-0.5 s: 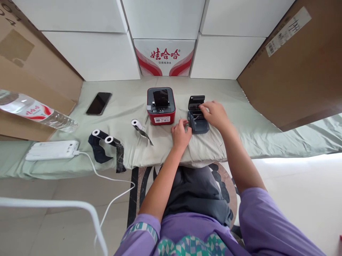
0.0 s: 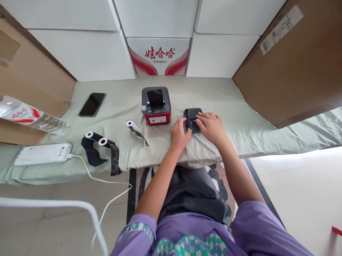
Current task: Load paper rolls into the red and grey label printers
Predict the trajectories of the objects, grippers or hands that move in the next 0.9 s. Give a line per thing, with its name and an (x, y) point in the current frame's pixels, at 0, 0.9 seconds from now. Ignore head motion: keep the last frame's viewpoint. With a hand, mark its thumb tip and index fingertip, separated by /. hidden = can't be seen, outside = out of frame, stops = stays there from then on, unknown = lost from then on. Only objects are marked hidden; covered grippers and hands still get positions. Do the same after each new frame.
right hand: (197, 119)/(195, 118) (143, 123)/(147, 120)

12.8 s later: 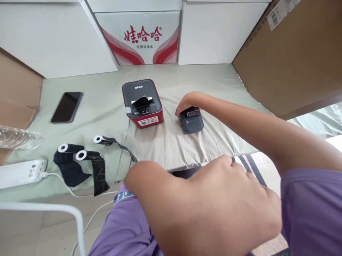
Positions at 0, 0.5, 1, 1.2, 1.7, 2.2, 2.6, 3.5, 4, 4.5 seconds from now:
black paper roll with hollow dark core: hidden hidden hidden hidden hidden hidden (188, 110) (187, 105) (186, 100) (111, 116)
right hand: (170, 109)/(179, 105) (176, 108)/(183, 99) (200, 113)/(202, 105) (188, 126)/(203, 108) (181, 131)/(205, 106) (181, 130)/(207, 105) (181, 131)/(206, 105) (181, 131)/(202, 107) stops

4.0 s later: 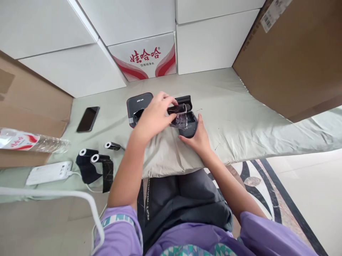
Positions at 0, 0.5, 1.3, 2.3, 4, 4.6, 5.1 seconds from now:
black paper roll with white core: (99, 159) (99, 159) (97, 159) (187, 102) (186, 118) hidden hidden
black paper roll with hollow dark core: (178, 109) (118, 125) (125, 132) stops
left hand: (173, 114)/(176, 107) (120, 129)/(119, 122) (99, 159)/(99, 155) (177, 107)/(180, 98) (175, 103)/(177, 105) (181, 121)/(187, 108) (181, 124)/(185, 108)
right hand: (180, 136)/(199, 112) (180, 136)/(198, 112) (179, 136)/(196, 113) (185, 103)/(182, 92) (193, 96)/(194, 103) (190, 118)/(186, 110) (191, 121)/(184, 113)

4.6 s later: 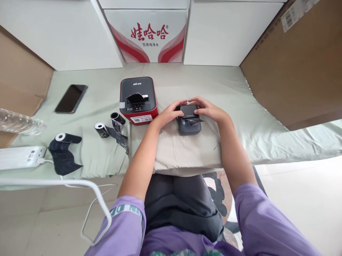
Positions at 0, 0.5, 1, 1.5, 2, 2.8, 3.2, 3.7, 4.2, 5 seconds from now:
slim black paper roll with white core: (102, 129) (102, 129) (102, 129) (102, 129) (102, 129) (102, 129) (102, 129) (99, 128) (114, 113) (137, 89)
white paper roll: hidden hidden hidden hidden (140, 97) (130, 81) (78, 114) (82, 118) (87, 122) (87, 122)
left hand: (182, 115)/(190, 101) (182, 118)/(188, 102) (184, 118)/(189, 101) (127, 108)/(116, 111) (128, 106)/(118, 105) (124, 89)/(126, 82) (83, 117)/(82, 111) (102, 133)/(101, 125) unknown
right hand: (193, 113)/(189, 104) (194, 116)/(187, 106) (194, 113)/(189, 104) (196, 103)/(194, 99) (195, 104)/(193, 99) (196, 103)/(194, 99) stops

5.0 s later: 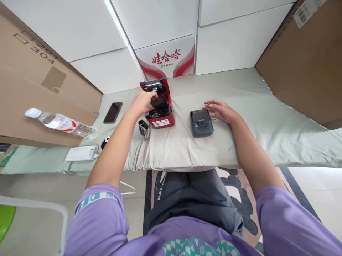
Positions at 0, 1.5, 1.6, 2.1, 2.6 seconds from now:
left hand: (157, 105)/(159, 102) (164, 95)/(161, 106) (164, 97)/(162, 103) (191, 135)/(191, 119) (192, 133)/(192, 120)
right hand: (207, 107)/(206, 104) (205, 109)/(204, 105) (205, 109)/(204, 106) (204, 111)/(200, 108) (208, 118)/(199, 105)

